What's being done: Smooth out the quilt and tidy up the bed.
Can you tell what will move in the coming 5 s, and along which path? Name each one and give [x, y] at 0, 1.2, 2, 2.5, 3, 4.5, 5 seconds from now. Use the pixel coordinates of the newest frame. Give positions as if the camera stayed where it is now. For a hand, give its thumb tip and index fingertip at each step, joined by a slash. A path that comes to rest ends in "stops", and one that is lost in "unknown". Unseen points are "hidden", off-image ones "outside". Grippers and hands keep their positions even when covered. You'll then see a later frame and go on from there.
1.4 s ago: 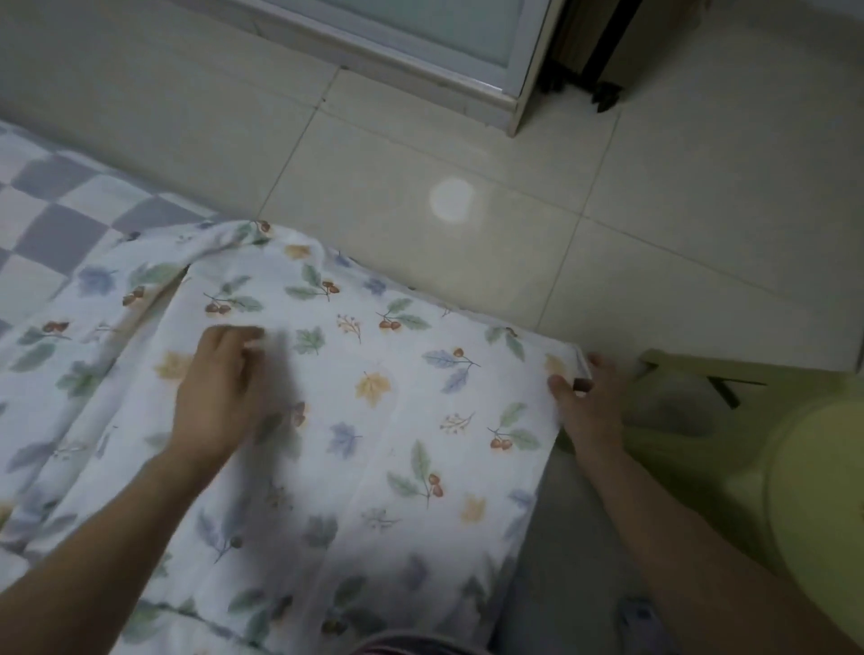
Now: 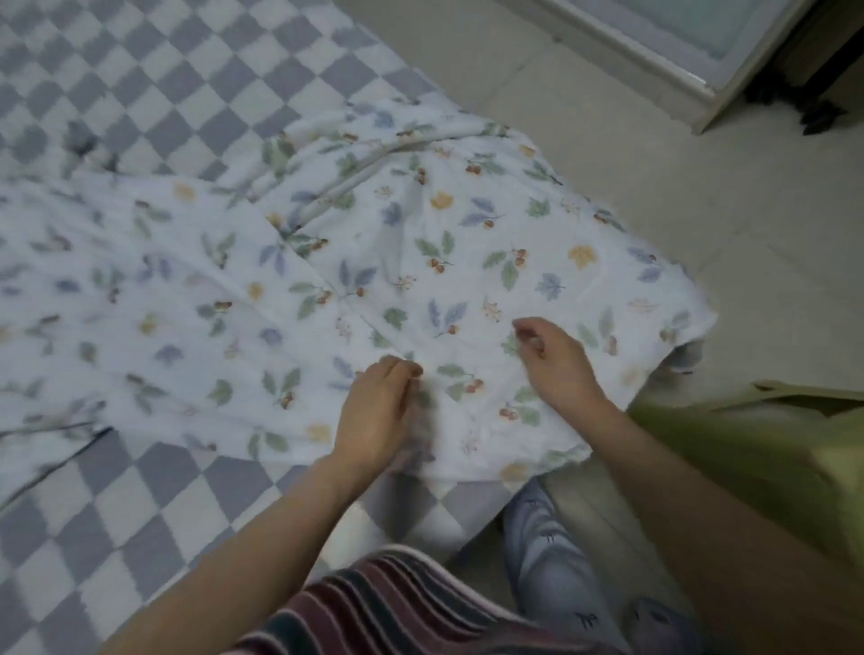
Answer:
white leaf-patterned quilt: [324, 297] [71, 398] outside [67, 488] [109, 455] outside outside
left hand: [411, 385]/[418, 382] outside/[7, 587] outside outside outside outside outside
right hand: [524, 342]/[514, 319] [21, 519]/outside outside outside outside/[138, 645] unknown

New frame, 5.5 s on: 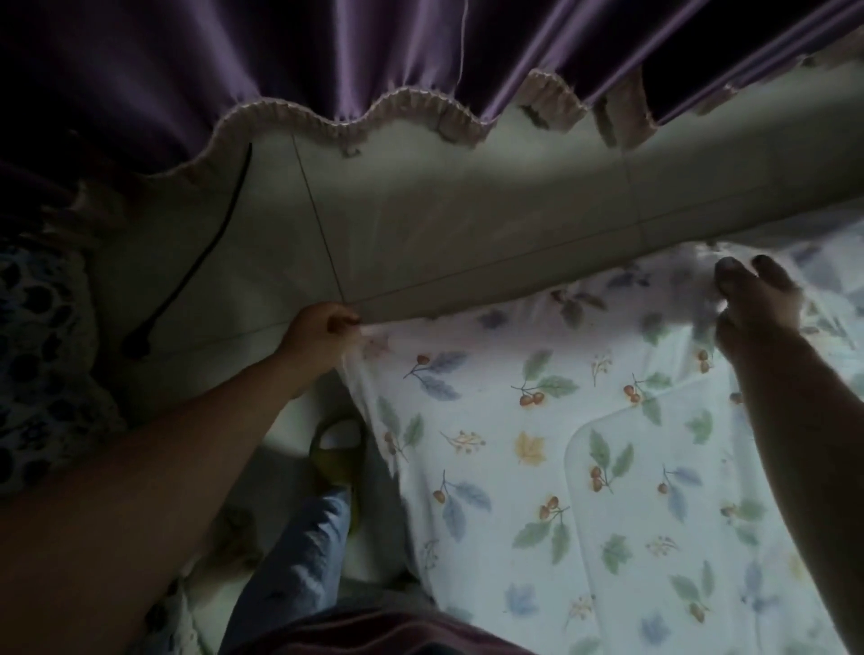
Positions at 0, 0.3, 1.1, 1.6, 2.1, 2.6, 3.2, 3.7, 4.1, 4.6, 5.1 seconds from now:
white leaf-patterned quilt: [635, 473] [642, 497] outside outside outside outside outside outside outside outside [711, 635]
left hand: [352, 325]/[363, 322] [341, 313]/[351, 297] outside outside outside outside unknown
right hand: [719, 263]/[747, 254] [742, 372]/[767, 343] outside outside outside outside outside outside outside outside outside

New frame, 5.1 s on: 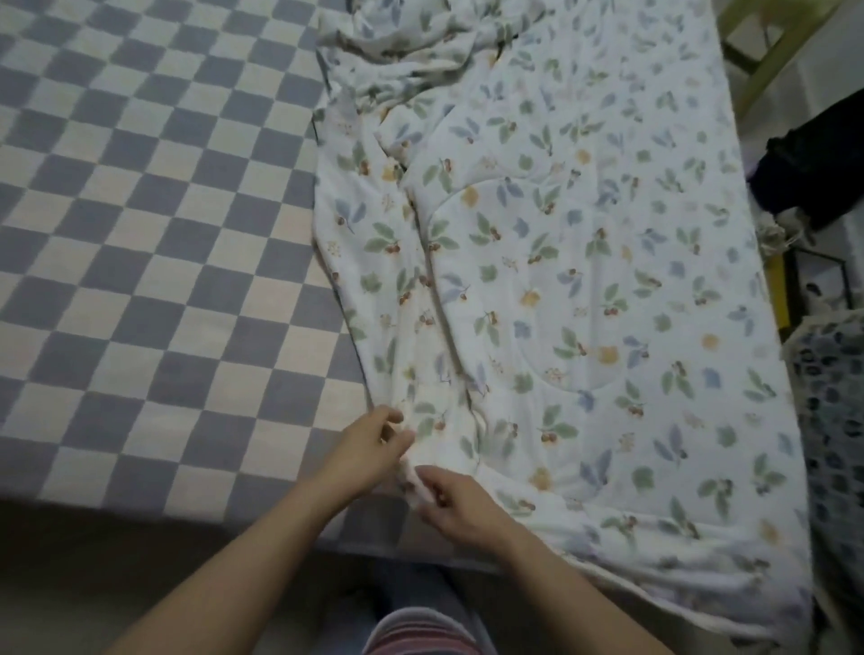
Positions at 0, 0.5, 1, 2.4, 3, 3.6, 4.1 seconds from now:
white leaf-patterned quilt: [560, 270] [552, 256] [554, 244] [548, 207] [517, 204] [483, 231] [417, 221]
left hand: [413, 428]/[404, 416] [399, 449]/[378, 421] [351, 507]/[365, 496] [279, 295]/[236, 252] [31, 503]/[64, 452] outside outside
right hand: [416, 497]/[418, 504] [416, 545]/[417, 548] [384, 329]/[387, 338] [190, 451]/[148, 475] [140, 262]/[262, 203] outside outside

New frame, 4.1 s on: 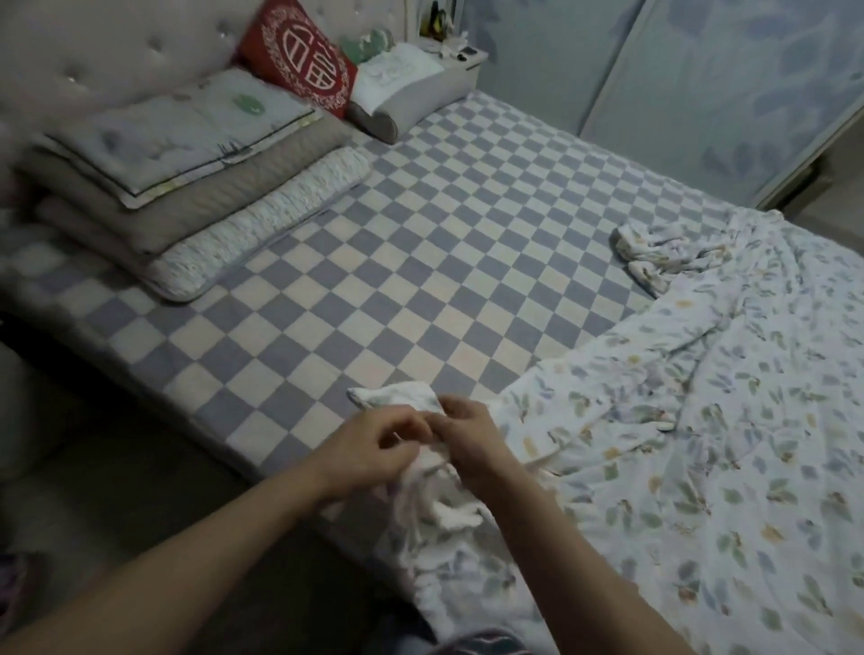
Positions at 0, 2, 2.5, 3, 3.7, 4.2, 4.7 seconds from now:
white leaf-patterned quilt: [689, 432] [112, 200] [486, 339] [616, 387] stops
left hand: [425, 438]/[434, 435] outside unknown

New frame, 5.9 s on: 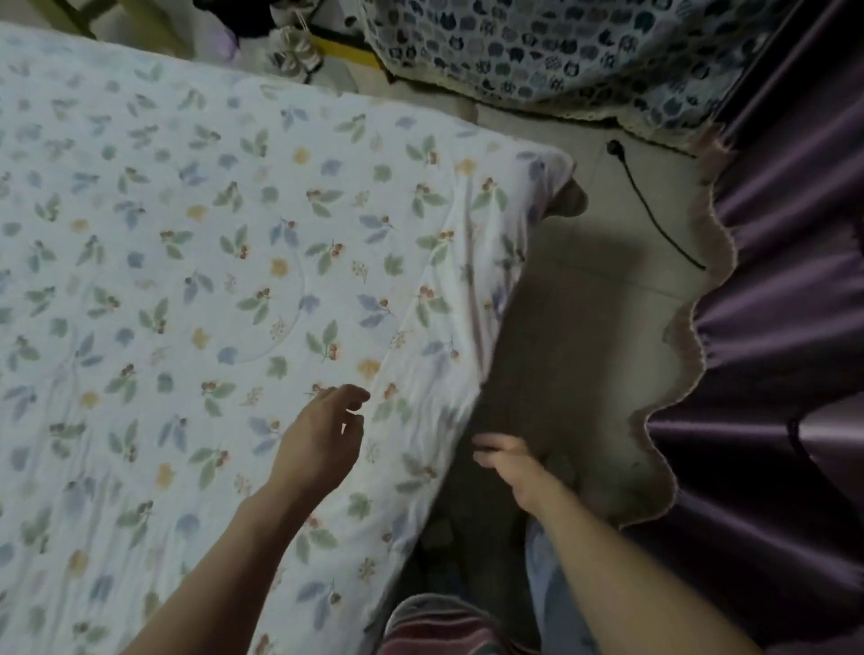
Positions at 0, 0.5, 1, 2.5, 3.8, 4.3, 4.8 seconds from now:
white leaf-patterned quilt: [203, 311] [203, 311] [283, 175] [32, 297] stops
left hand: [352, 409]/[366, 388] [441, 247]/[449, 233] [422, 142]/[428, 137] outside outside outside outside
right hand: [475, 460]/[469, 441] [557, 265]/[550, 256] [535, 161]/[534, 167] outside outside outside outside

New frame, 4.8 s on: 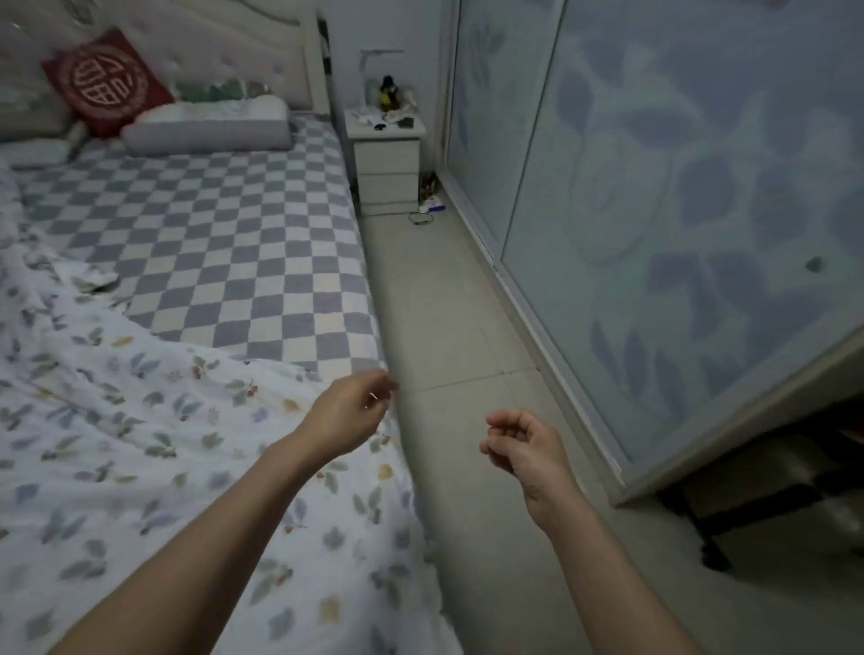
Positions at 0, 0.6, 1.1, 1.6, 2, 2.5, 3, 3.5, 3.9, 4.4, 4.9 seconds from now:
white leaf-patterned quilt: [149, 466] [149, 466] [149, 466] [149, 466] [149, 466] [149, 466] outside outside [56, 218] [187, 132] [229, 139]
left hand: [381, 393]/[397, 380] [458, 360]/[462, 353] [358, 297]/[361, 293] [281, 210]/[282, 210] [252, 200]/[250, 201] [167, 223]/[162, 227] [142, 287]/[125, 291] [174, 236]/[168, 235] [253, 172]/[224, 155] [287, 123]/[275, 123] [330, 136]/[322, 138]
right hand: [486, 449]/[484, 426] [592, 367]/[595, 353] [483, 287]/[483, 276] [369, 197]/[365, 187] [318, 165]/[314, 157] [233, 185]/[227, 181] [206, 241]/[203, 238] [177, 204]/[192, 230] [220, 153]/[209, 151] [263, 73]/[246, 74] [287, 81]/[279, 82]

